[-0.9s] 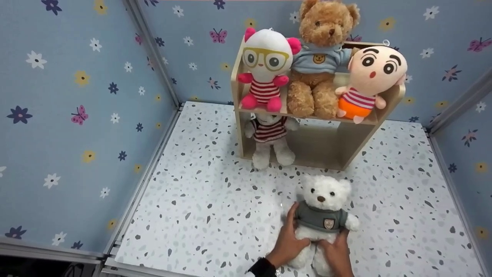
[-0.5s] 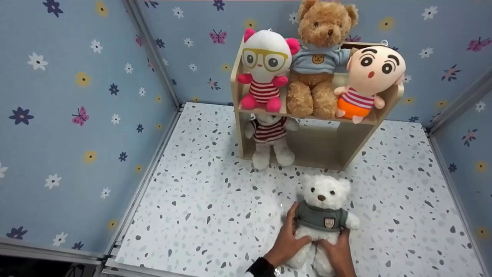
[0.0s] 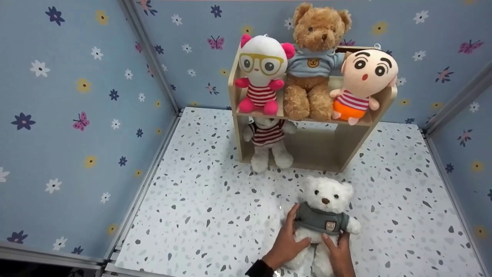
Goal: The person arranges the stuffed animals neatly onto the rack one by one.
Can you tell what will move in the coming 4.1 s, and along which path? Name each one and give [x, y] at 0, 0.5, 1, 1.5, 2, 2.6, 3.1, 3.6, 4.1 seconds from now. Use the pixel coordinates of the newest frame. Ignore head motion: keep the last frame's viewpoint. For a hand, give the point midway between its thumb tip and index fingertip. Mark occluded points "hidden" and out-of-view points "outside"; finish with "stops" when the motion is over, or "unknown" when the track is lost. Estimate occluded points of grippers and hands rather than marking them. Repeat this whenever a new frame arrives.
white teddy bear in gray-green sweater: [321, 222] [325, 224] [324, 224] [324, 224] [322, 224] [322, 223] [322, 213] [325, 190] [324, 168]
left hand: [298, 216] [301, 215] [281, 188] [235, 122] [227, 90] stops
right hand: [328, 219] [321, 224] [321, 224] [320, 223] [318, 222] [318, 222] [319, 211] [322, 189] [321, 169]

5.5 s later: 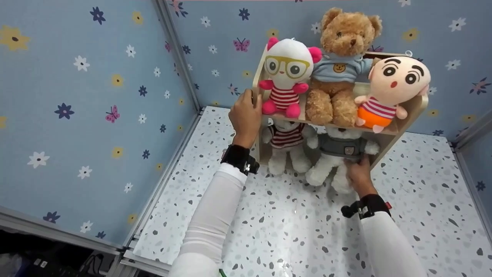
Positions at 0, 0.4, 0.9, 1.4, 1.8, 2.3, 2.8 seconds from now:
white teddy bear in gray-green sweater: [341, 147] [339, 152] [338, 157] [333, 155] [336, 155] [339, 151] [339, 144]
right hand: [345, 150] [345, 155] [346, 155] [341, 162] [343, 160] [340, 156] [339, 148]

